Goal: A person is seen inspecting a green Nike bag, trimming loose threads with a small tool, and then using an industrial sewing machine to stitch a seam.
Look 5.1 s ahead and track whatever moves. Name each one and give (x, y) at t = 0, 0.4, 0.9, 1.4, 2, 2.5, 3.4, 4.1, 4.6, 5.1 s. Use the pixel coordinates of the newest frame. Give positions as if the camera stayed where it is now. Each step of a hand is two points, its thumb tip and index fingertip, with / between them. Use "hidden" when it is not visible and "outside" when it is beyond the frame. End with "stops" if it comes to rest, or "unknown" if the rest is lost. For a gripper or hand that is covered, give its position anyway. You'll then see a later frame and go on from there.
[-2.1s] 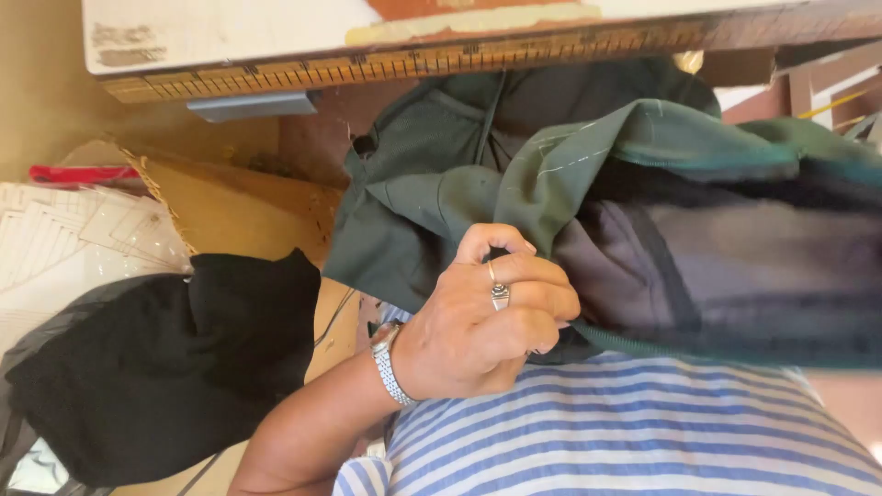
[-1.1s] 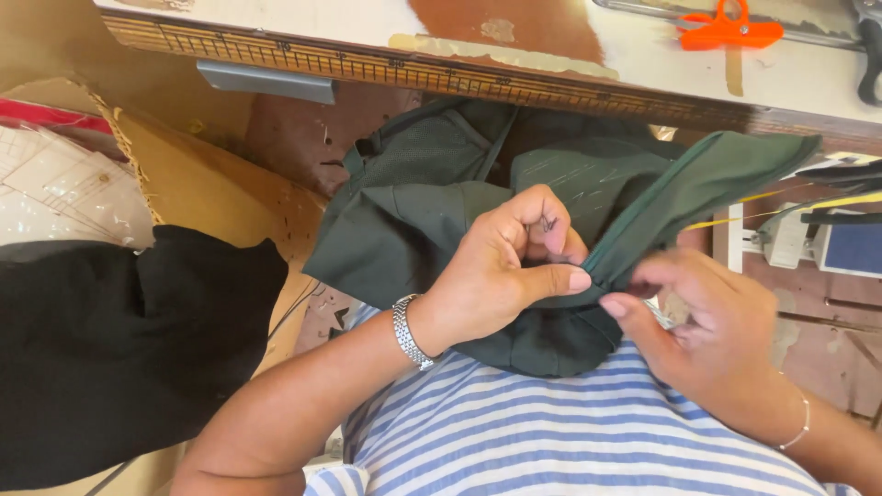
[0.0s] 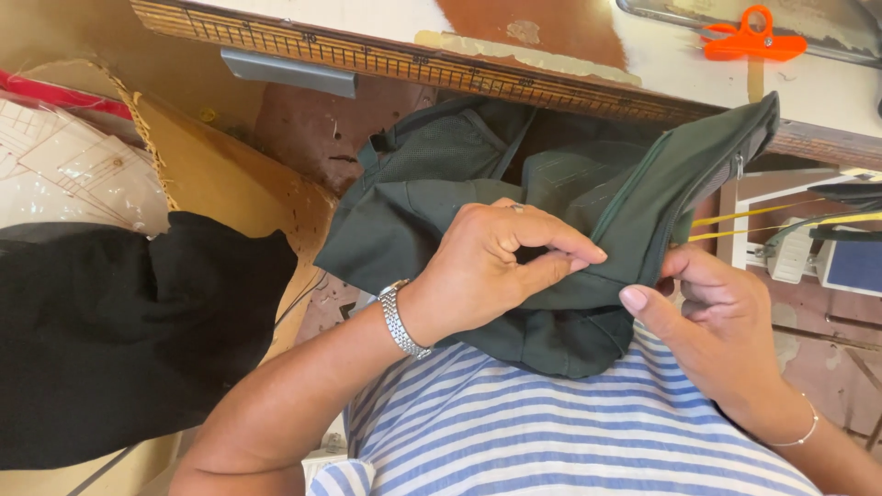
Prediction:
dark green zippered fabric bag: (572, 207) (564, 203) (565, 205) (559, 223) (595, 214) (587, 208) (581, 210) (585, 213) (598, 216) (593, 232)
left hand: (577, 253)/(597, 260) (548, 281)/(594, 280) (582, 273)/(582, 281) (575, 262)/(522, 281) (610, 234)/(592, 262) (597, 272)/(598, 258) (596, 273)/(598, 254) (591, 257)/(586, 250) (592, 244)/(585, 241) (589, 220)/(592, 214)
right hand: (631, 289)/(641, 293) (637, 288)/(647, 291) (590, 292)/(609, 289) (614, 302)/(621, 300) (627, 296)/(634, 302) (620, 290)/(623, 290) (618, 290)/(619, 287) (613, 300)/(627, 304) (746, 402)/(731, 390) (552, 352)/(569, 348)

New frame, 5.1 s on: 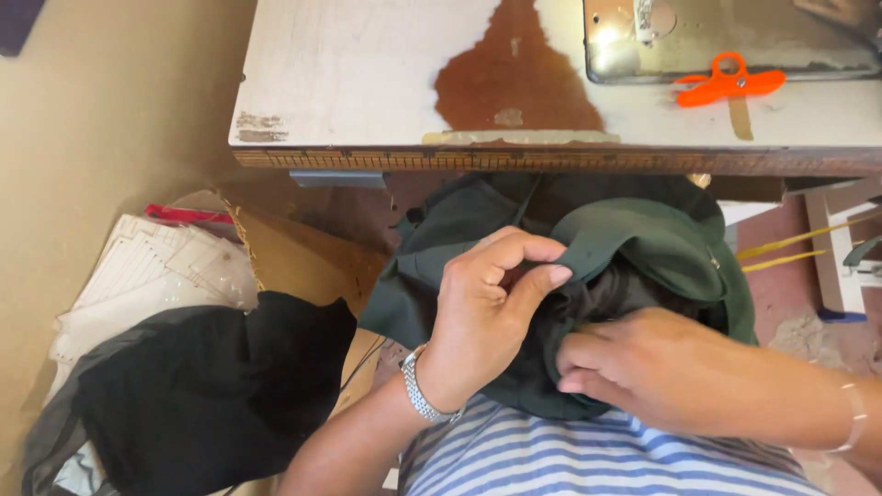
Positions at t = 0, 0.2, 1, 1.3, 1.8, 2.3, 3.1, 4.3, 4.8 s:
dark green zippered fabric bag: (579, 276) (580, 275) (604, 271) (537, 324) (576, 283) (571, 267) (588, 278) (576, 274) (577, 282)
left hand: (561, 268)/(563, 262) (559, 289)/(542, 245) (596, 297)/(596, 292) (556, 294)/(507, 267) (620, 220)/(637, 221) (602, 208)/(606, 213) (623, 222)/(615, 239) (590, 236)/(627, 218) (584, 235)/(630, 225)
right hand: (566, 388)/(583, 384) (593, 386)/(602, 381) (780, 152)/(751, 167) (613, 266)/(586, 240) (685, 223)/(708, 253) (665, 170)/(678, 203) (641, 241)/(649, 217) unknown

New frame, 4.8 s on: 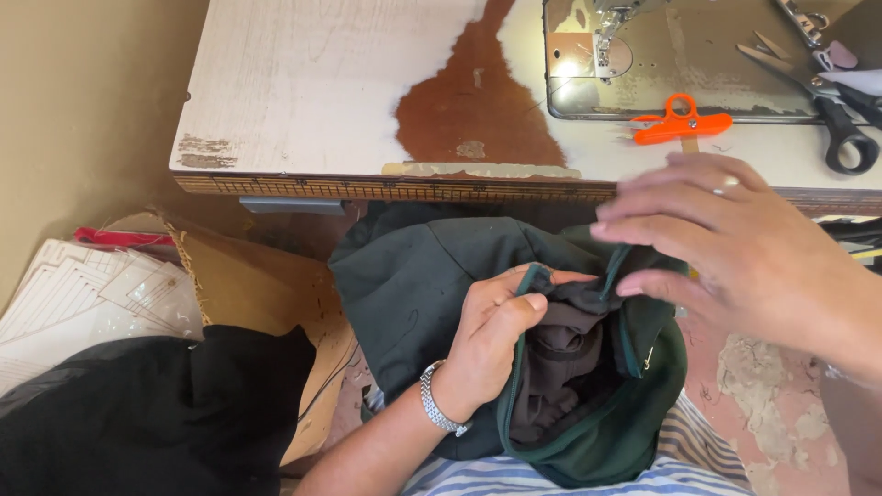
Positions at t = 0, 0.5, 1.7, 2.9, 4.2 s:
dark green zippered fabric bag: (535, 342) (580, 322) (549, 348) (537, 341) (558, 350)
orange thread snips: (681, 125) (681, 125) (681, 125) (661, 133) (648, 323)
left hand: (542, 294)/(587, 281) (563, 321)/(561, 282) (581, 292)/(583, 301) (566, 277)/(561, 306) (582, 293)/(572, 307)
right hand: (624, 297)/(608, 236) (640, 277)/(647, 282) (618, 252)/(612, 263) (675, 145)/(659, 102) (614, 286)/(611, 290)

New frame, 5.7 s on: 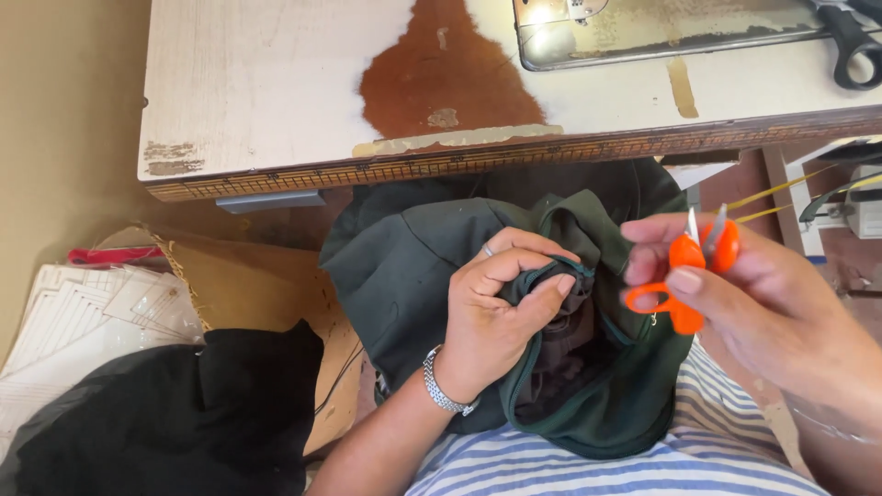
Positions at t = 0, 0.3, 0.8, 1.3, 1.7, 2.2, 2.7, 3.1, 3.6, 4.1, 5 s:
dark green zippered fabric bag: (551, 324) (567, 326) (572, 337) (575, 338) (580, 346) (588, 330) (591, 329) (576, 335) (581, 341) (578, 339) (577, 351)
orange thread snips: (693, 269) (651, 318) (636, 306) (630, 301) (624, 299) (701, 318) (667, 316) (665, 282) (666, 280) (674, 330) (632, 338)
left hand: (572, 277)/(568, 279) (582, 280)/(579, 277) (583, 285)/(575, 281) (585, 287)/(575, 283) (588, 290)/(576, 288) (580, 286)/(571, 291) (586, 295)/(582, 294) (582, 301)/(577, 297) (593, 310)/(581, 312) (591, 317)/(576, 312) (601, 319)/(583, 317)
right hand: (671, 279)/(630, 247) (650, 337)/(617, 287) (633, 317)/(614, 287) (627, 309)/(609, 293) (621, 304)/(605, 306) (610, 331)/(627, 273) (623, 277)/(606, 277) (609, 275)/(594, 279) (602, 286)/(593, 288) (679, 345)/(624, 303) (626, 343)/(595, 339)

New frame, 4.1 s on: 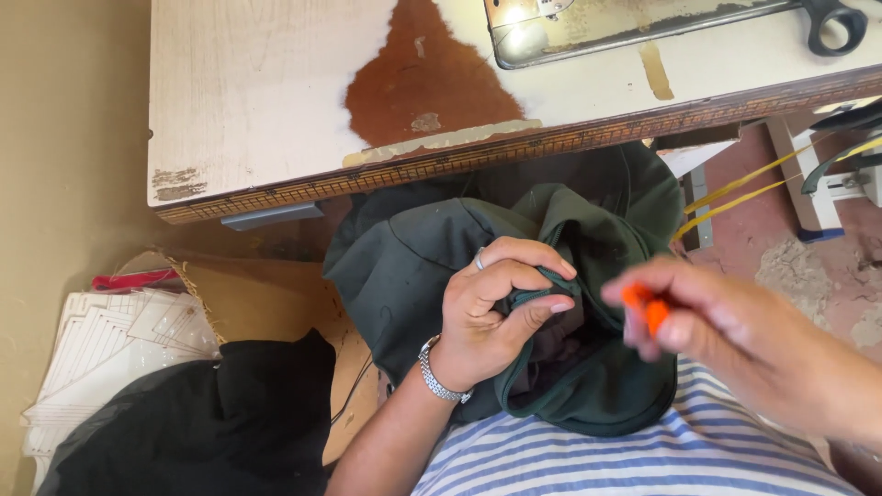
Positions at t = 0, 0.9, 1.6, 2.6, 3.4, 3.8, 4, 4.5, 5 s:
dark green zippered fabric bag: (558, 324) (559, 335) (552, 340) (554, 350) (575, 339) (560, 344) (555, 345) stops
orange thread snips: (646, 307) (610, 316) (607, 309) (603, 311) (640, 336) (639, 276) (633, 261) (640, 343) (628, 328)
left hand: (569, 302)/(556, 298) (579, 303)/(562, 302) (577, 309)/(563, 307) (582, 312)/(568, 315) (571, 306)/(565, 298) (568, 317)/(563, 313) (569, 322)/(562, 320) (574, 321)/(568, 317) (572, 319)/(574, 320)
right hand: (659, 323)/(610, 288) (611, 325)/(585, 325) (602, 319)/(592, 320) (604, 320)/(589, 331) (592, 297)/(589, 284) (581, 288)/(578, 296) (578, 289)/(577, 292) (629, 358)/(595, 337) (616, 341)/(591, 329)

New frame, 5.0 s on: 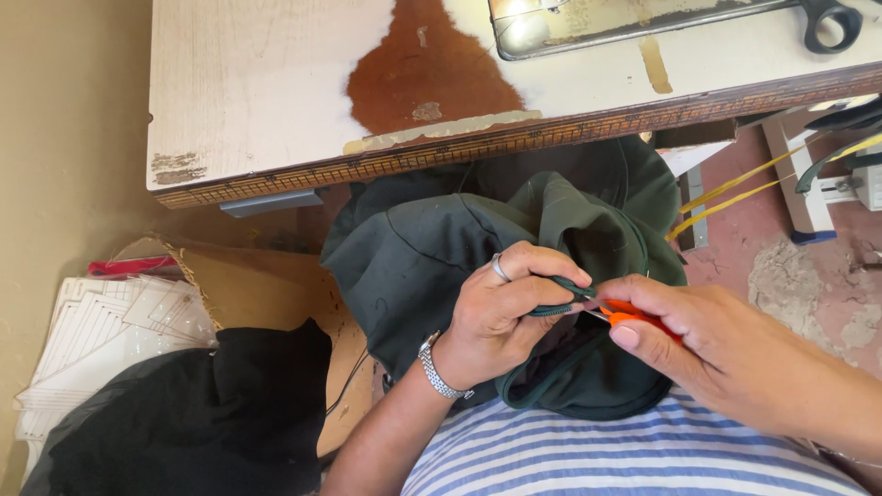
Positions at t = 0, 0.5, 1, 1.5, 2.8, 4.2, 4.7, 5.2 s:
dark green zippered fabric bag: (554, 333) (551, 337) (551, 340) (549, 340) (560, 332) (519, 304) (506, 298) (507, 294)
orange thread snips: (627, 316) (606, 313) (601, 314) (608, 317) (628, 259) (631, 351) (605, 344) (583, 363)
left hand: (573, 303)/(575, 304) (575, 305)/(573, 314) (572, 312)/(572, 317) (573, 310)/(571, 315) (567, 293)/(557, 301) (486, 295)/(491, 303) (491, 326)/(482, 296) (467, 293)/(477, 298)
right hand: (615, 327)/(590, 317) (605, 322)/(590, 337) (603, 321)/(587, 335) (602, 331)/(601, 327) (576, 266)/(582, 283) (584, 296)/(597, 299) (595, 276)/(578, 291) (559, 314)/(551, 305)

